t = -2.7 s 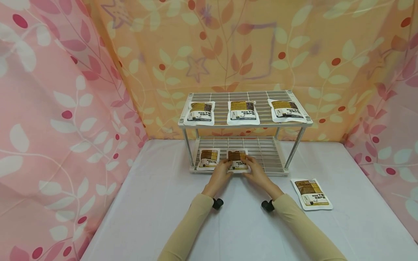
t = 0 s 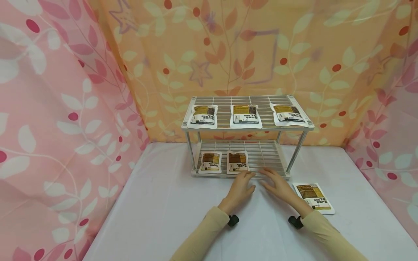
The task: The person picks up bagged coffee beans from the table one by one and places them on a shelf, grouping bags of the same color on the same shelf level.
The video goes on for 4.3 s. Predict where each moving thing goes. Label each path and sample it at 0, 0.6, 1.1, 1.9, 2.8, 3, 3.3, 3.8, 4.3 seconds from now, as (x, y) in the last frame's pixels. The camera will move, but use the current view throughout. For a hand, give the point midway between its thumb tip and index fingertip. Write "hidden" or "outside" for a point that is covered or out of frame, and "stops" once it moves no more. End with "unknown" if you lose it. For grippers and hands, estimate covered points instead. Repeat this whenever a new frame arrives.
left hand: (255, 181) (264, 188) (273, 193) (285, 199) (299, 204) (300, 205) (303, 204) (306, 205) (305, 202)
right hand: (261, 178) (270, 184) (280, 185) (297, 186) (309, 188) (311, 190) (315, 190) (319, 194) (316, 195)

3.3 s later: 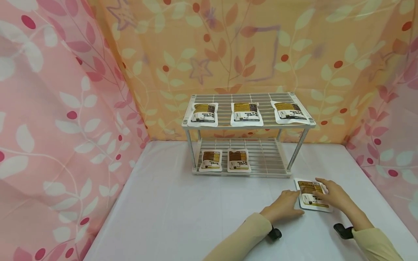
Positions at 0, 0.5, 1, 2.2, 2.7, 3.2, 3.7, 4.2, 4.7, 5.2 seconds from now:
white and brown coffee bean bag: (313, 195) (312, 195) (311, 194) (300, 193) (292, 190) (285, 187) (280, 183) (276, 178) (274, 173) (272, 168)
left hand: (304, 202) (307, 203) (306, 200) (293, 201) (286, 199) (278, 196) (273, 192) (269, 188) (269, 183) (267, 178)
right hand: (316, 188) (320, 192) (317, 193) (307, 194) (300, 193) (293, 191) (289, 187) (285, 183) (283, 180) (281, 176)

